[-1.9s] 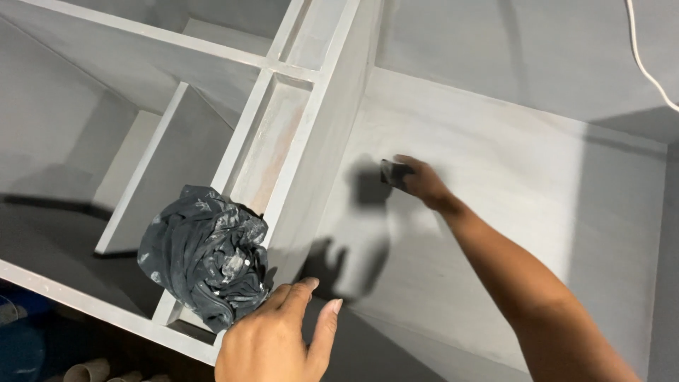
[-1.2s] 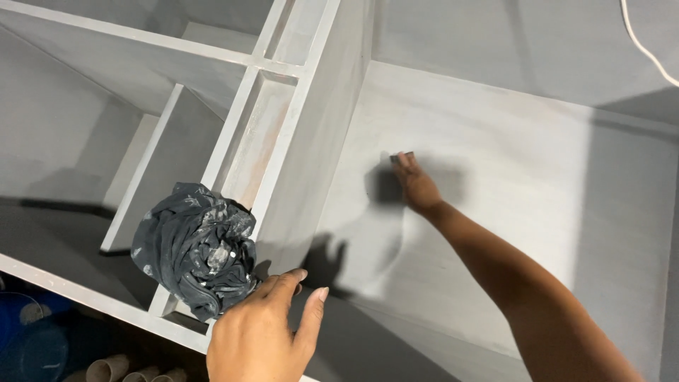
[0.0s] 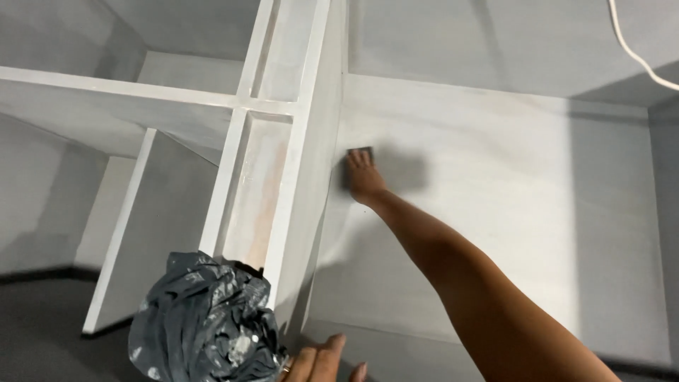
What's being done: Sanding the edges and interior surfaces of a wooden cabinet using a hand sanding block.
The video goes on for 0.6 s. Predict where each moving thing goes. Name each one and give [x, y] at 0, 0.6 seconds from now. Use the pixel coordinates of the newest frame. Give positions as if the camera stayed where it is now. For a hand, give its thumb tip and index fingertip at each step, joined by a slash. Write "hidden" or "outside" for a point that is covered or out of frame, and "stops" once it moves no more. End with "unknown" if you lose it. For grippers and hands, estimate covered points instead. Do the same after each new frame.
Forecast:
dark gray sanding block: [361, 156] [522, 187]
left hand: [357, 364]/[340, 337] [348, 375]/[332, 348]
right hand: [363, 181]/[349, 155] [512, 205]/[511, 182]

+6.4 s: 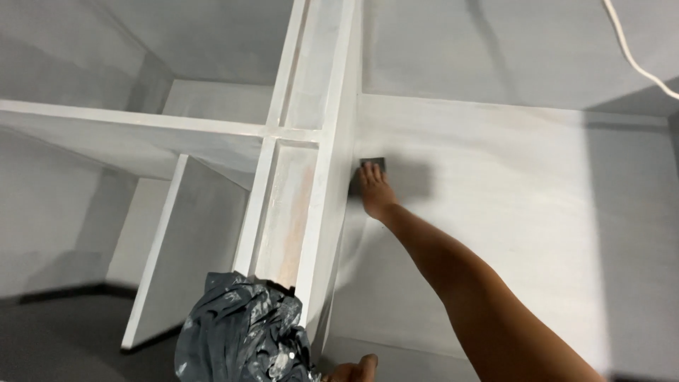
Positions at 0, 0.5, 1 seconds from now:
dark gray sanding block: [372, 167] [530, 192] [363, 172]
right hand: [370, 197]/[362, 171] [513, 205]/[517, 185] [367, 197]/[351, 173]

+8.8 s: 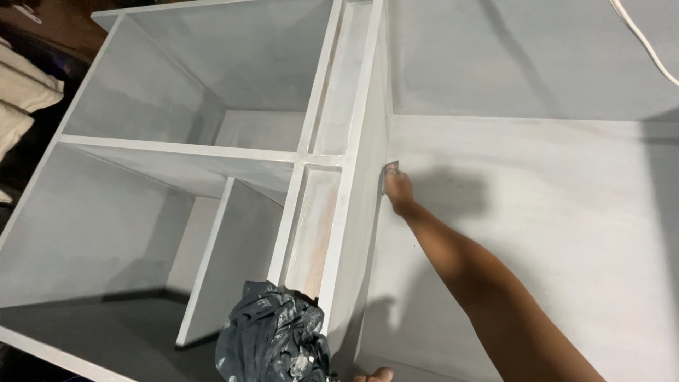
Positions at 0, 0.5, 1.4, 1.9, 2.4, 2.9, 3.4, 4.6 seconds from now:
dark gray sanding block: [389, 173] [377, 285] [376, 253] [378, 224] [381, 193] [380, 178] [384, 159] [367, 207]
right hand: [389, 165]/[388, 176] [398, 331]/[384, 314] [376, 247]/[369, 265] [378, 218]/[386, 212] [383, 188]/[380, 189] [381, 173]/[371, 185] [384, 156]/[378, 166] [362, 234]/[364, 198]

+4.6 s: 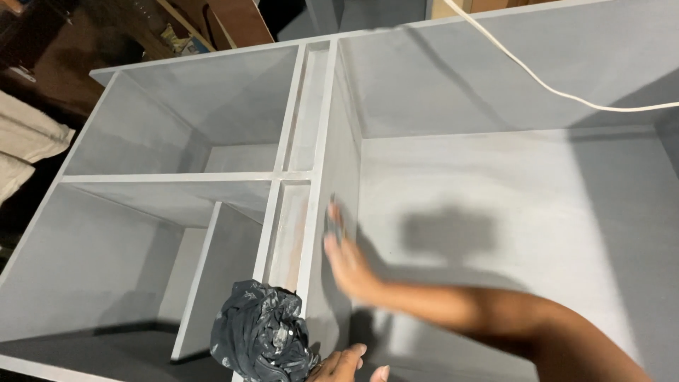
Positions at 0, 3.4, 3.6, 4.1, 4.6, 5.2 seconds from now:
dark gray sanding block: [333, 215] [350, 297] [350, 285] [336, 314] [323, 303] [327, 231]
left hand: [382, 367]/[361, 345] outside/[372, 368] outside outside outside outside
right hand: [330, 238]/[331, 208] [372, 331]/[353, 288] [346, 275]/[350, 290] [336, 290]/[331, 313] [328, 329]/[334, 296] [325, 236]/[336, 264]

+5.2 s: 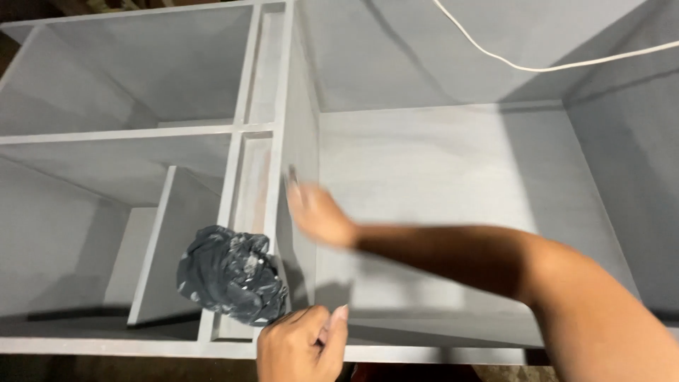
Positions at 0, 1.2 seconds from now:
dark gray sanding block: [292, 180] [272, 150]
left hand: [340, 311]/[319, 345] [356, 318]/[332, 336]
right hand: [291, 185]/[302, 212] [280, 172]/[275, 166]

